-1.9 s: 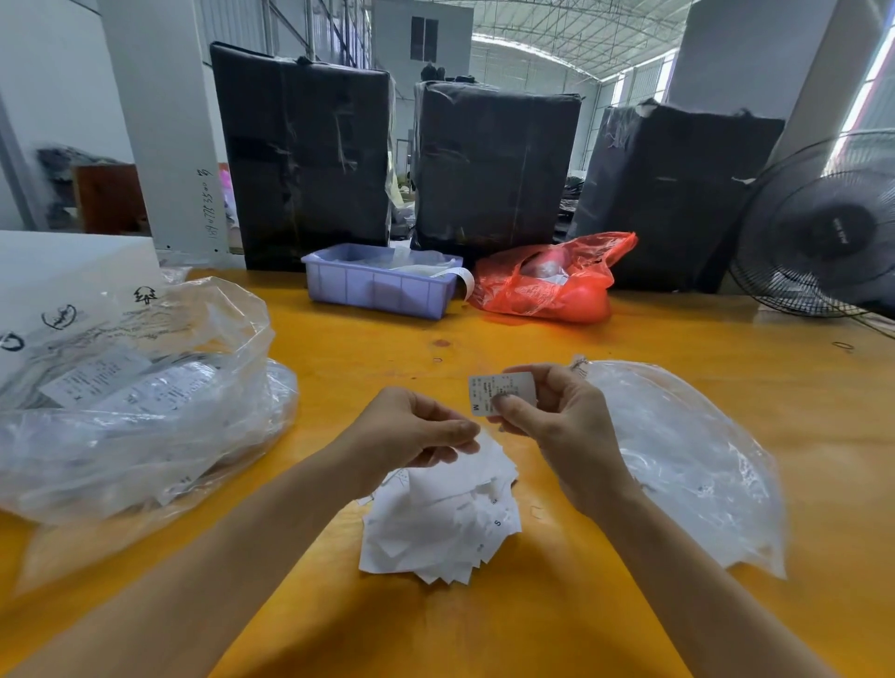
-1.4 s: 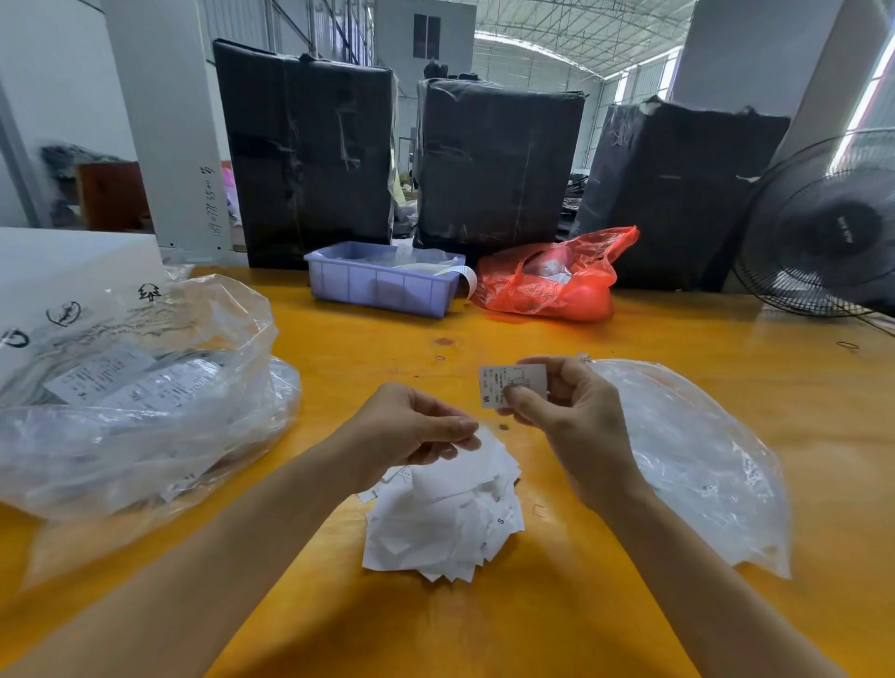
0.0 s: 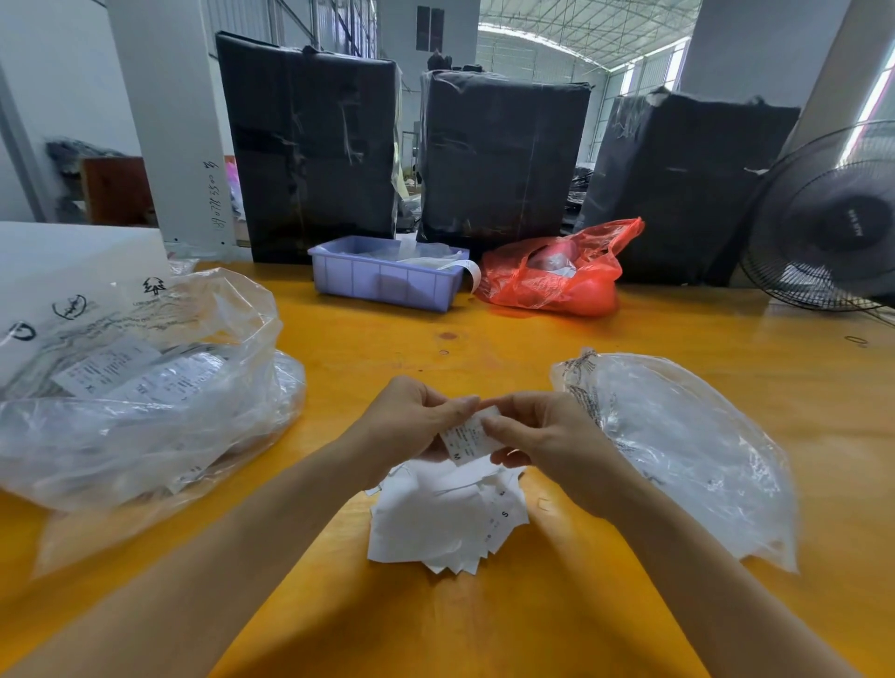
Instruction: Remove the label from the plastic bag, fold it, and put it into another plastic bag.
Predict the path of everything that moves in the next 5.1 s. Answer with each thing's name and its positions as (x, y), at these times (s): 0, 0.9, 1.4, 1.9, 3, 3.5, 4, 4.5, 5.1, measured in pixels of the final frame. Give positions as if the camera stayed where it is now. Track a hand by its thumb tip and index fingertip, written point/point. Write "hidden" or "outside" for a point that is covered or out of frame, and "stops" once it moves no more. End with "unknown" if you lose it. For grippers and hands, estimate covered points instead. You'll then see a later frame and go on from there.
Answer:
small white printed label: (471, 436) (464, 425) (284, 296) hidden hidden hidden hidden hidden hidden
left hand: (481, 394)/(479, 427) (472, 403)/(459, 420) (273, 284)/(266, 292) (135, 357)/(105, 340) (452, 402)/(451, 382) (460, 414)/(462, 398) (456, 416)/(461, 402) (513, 377)/(520, 401) (474, 397)/(479, 405)
right hand: (482, 418)/(468, 415) (486, 413)/(494, 395) unknown

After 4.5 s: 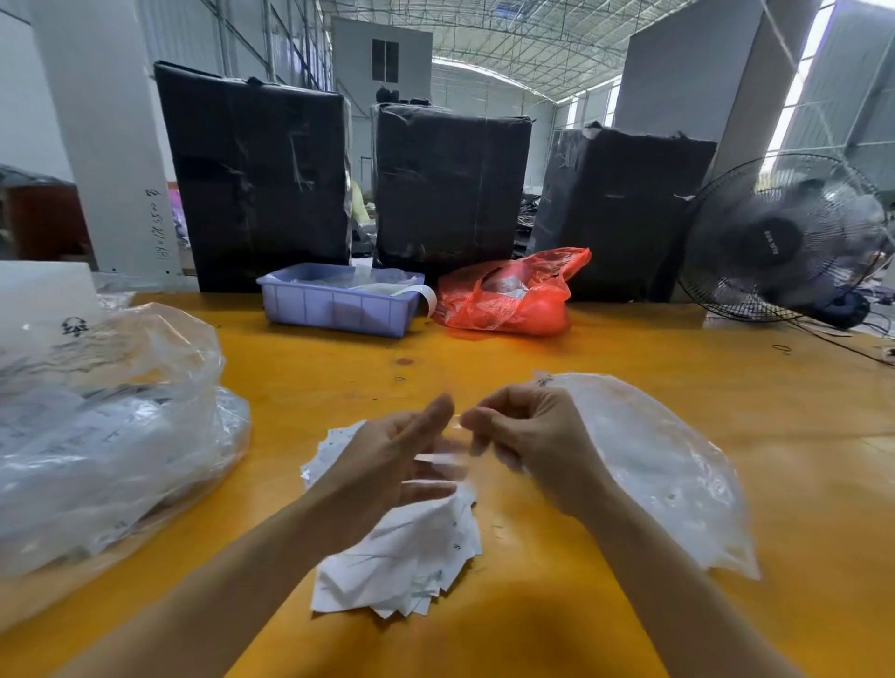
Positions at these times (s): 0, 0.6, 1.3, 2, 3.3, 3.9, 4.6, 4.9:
small white printed label: hidden hidden hidden hidden (411, 481) (468, 415) (451, 421) (455, 418)
left hand: (455, 408)/(467, 430) (422, 428)/(427, 436) (415, 406)/(412, 414) (409, 441)/(397, 436) (390, 412)/(377, 403) (423, 442)/(408, 424) (431, 446)/(416, 427) (431, 446)/(418, 430)
right hand: (462, 412)/(469, 425) (520, 403)/(529, 379) (399, 446)/(402, 444) (424, 437)/(421, 426) (415, 482)/(421, 491) (466, 407)/(473, 410) (444, 429)/(452, 402) (446, 427)/(456, 403)

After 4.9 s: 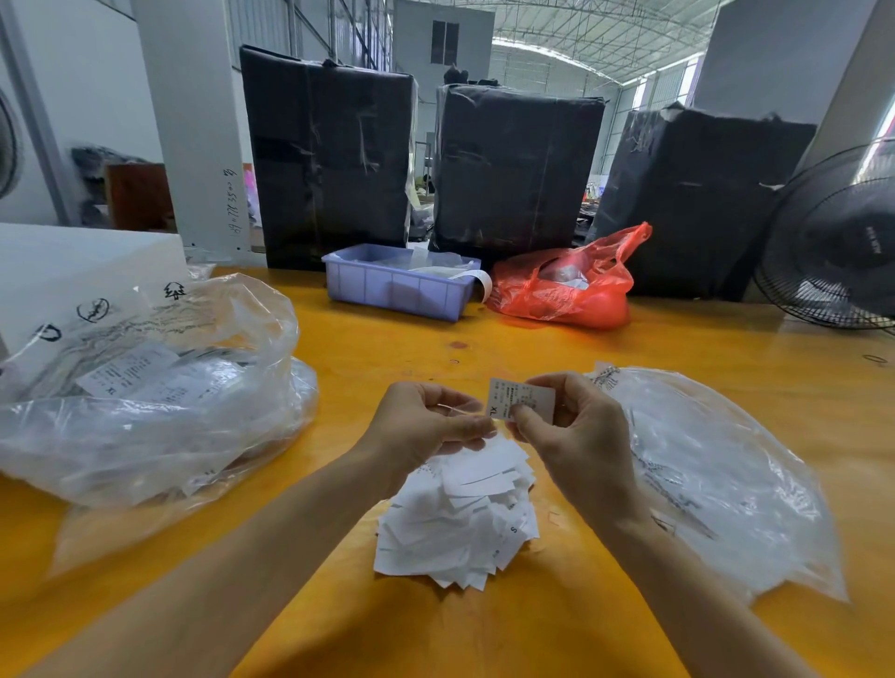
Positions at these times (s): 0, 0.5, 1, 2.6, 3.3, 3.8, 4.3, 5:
small white printed label: (520, 401) (516, 406) (523, 402) (476, 457) (483, 421) hidden hidden hidden
left hand: (495, 427)/(481, 410) (486, 413)/(483, 408) (487, 408)/(491, 413) (495, 409)/(504, 435) (482, 418)/(476, 421) (172, 340)/(166, 341) (211, 326)/(180, 319) (541, 421)/(529, 418)
right hand: (510, 410)/(522, 386) (507, 411)/(519, 390) (514, 409)/(525, 388) (489, 427)/(486, 408) (504, 416)/(515, 397) unknown

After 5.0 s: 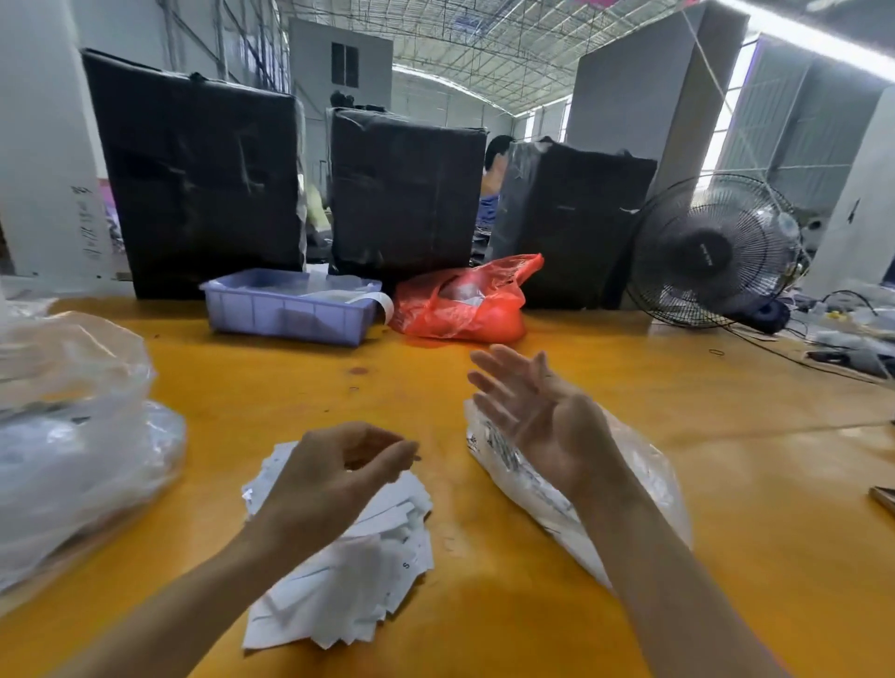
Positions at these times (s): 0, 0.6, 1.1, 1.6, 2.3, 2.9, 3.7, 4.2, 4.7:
white XXL size label: hidden hidden hidden (363, 502) (410, 441) (415, 415) (403, 437) (375, 479) (349, 487)
left hand: (423, 449)/(414, 446) (387, 436)/(380, 447) (368, 417)/(362, 420) (328, 411)/(309, 412) (370, 454)/(360, 457) (396, 478)/(383, 477) (379, 466)/(374, 453) (384, 446)/(376, 461) (377, 421)/(363, 440)
right hand: (533, 353)/(487, 355) (395, 429)/(381, 438) (393, 442)/(394, 447) (364, 514)/(372, 493) (413, 432)/(398, 424) (406, 422)/(417, 409) (395, 449)/(402, 431) (391, 444)/(365, 465) (368, 453)/(362, 425)

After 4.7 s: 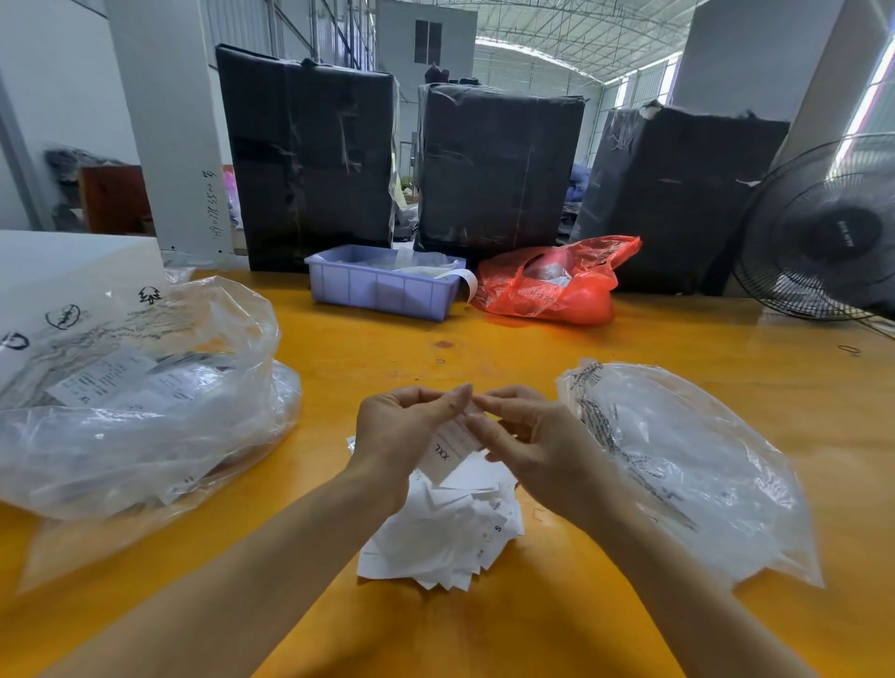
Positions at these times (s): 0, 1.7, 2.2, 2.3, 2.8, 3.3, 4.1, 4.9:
small white printed label: hidden hidden hidden hidden hidden (457, 471) (501, 421) (505, 407)

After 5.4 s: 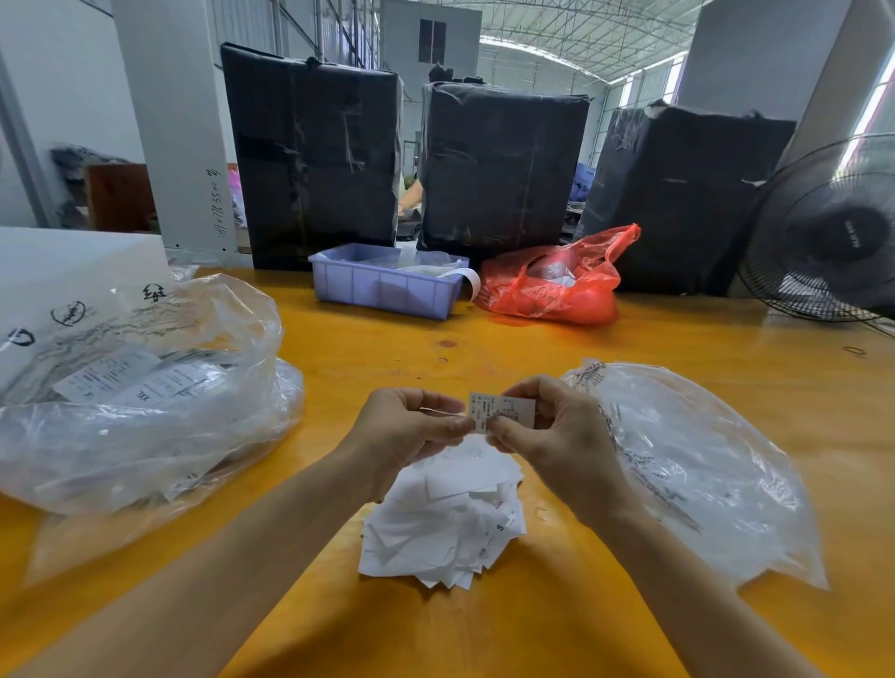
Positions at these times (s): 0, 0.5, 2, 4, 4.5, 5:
right hand: (487, 424)/(500, 403) (495, 413)/(510, 399) (481, 440)/(493, 378) unknown

